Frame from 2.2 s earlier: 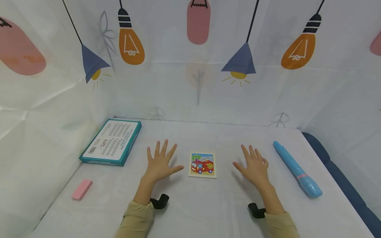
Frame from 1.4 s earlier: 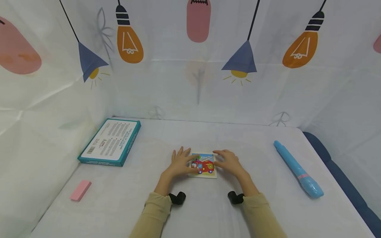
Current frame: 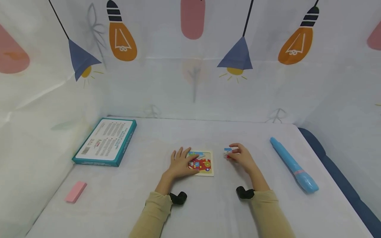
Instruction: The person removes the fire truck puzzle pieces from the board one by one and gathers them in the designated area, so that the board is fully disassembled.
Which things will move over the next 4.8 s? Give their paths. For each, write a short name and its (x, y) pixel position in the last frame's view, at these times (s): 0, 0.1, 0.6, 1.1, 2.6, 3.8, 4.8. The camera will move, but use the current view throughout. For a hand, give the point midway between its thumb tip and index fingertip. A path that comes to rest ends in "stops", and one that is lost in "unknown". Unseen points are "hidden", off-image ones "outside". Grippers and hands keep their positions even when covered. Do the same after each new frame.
blue puzzle piece with ladder and red tab: (228, 151) (231, 151) (247, 152) (258, 155) (260, 157) stops
blue puzzle piece with green tab: (201, 154) (201, 154) (201, 154) (201, 154) (201, 154) (201, 154) (207, 149)
right hand: (230, 152) (235, 151) (253, 153) (263, 156) (233, 149) (203, 159) (212, 150)

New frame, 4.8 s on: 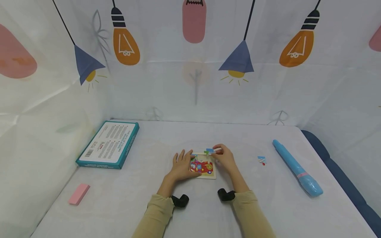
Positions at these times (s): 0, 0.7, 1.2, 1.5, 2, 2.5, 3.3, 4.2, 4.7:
blue puzzle piece with green tab: (209, 151) (229, 152) (243, 154) (247, 156) (254, 157) stops
right hand: (214, 153) (234, 153) (249, 155) (254, 157) (262, 159) (261, 159) (234, 152) (205, 157) (196, 162)

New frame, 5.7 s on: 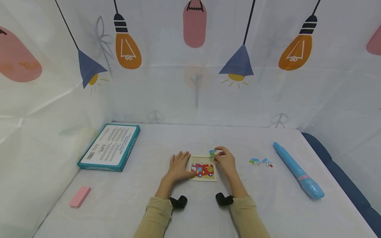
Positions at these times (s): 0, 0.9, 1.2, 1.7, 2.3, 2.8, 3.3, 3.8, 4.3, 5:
puzzle piece with green tree: (213, 153) (237, 156) (242, 158) (247, 161) hidden hidden (246, 160) stops
red puzzle piece with yellow hose reel: (210, 168) (210, 168) (210, 168) (210, 168) (210, 168) (210, 168) (210, 168) (210, 168) (210, 166) (227, 160)
right hand: (216, 153) (242, 157) (248, 159) (254, 162) (247, 159) (232, 158) (218, 163) (211, 170) (213, 166) (228, 161)

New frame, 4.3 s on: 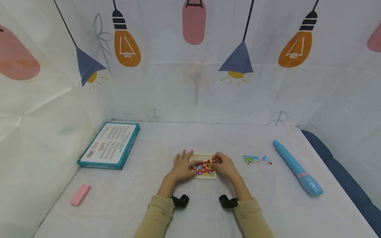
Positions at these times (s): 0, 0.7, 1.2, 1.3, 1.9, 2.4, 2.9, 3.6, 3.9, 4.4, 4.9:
red puzzle piece with yellow hose reel: (210, 163) (226, 158) (235, 159) (238, 158) (248, 161) (258, 164) (266, 167) (270, 166) stops
right hand: (213, 164) (228, 159) (238, 158) (240, 159) (253, 161) (263, 164) (272, 168) (277, 169) (271, 163) (250, 156) (235, 155)

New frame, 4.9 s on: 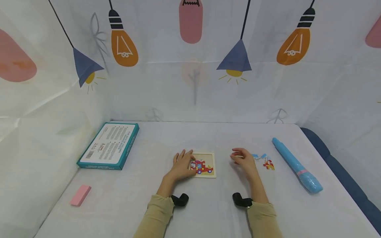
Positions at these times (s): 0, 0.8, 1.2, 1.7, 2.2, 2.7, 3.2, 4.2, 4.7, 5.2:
red puzzle piece with truck middle: (201, 164) (201, 164) (201, 164) (204, 158) (224, 157) (237, 158) (250, 161) (260, 166) stops
right hand: (234, 153) (205, 159) (200, 166) (203, 159) (225, 155) (238, 156) (254, 161) (264, 166) (245, 156) (224, 154)

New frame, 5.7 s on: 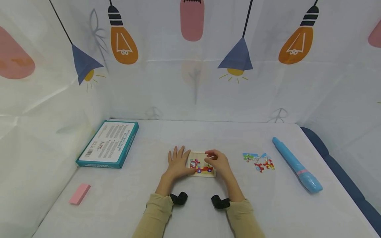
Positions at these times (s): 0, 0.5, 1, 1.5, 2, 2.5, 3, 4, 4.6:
puzzle piece with truck windshield: (194, 163) (194, 163) (195, 162) (210, 156) (230, 157) (243, 161) (249, 162) hidden (249, 164)
right hand: (206, 158) (196, 164) (197, 163) (212, 156) (234, 157) (248, 161) (254, 164) (234, 157) (215, 162)

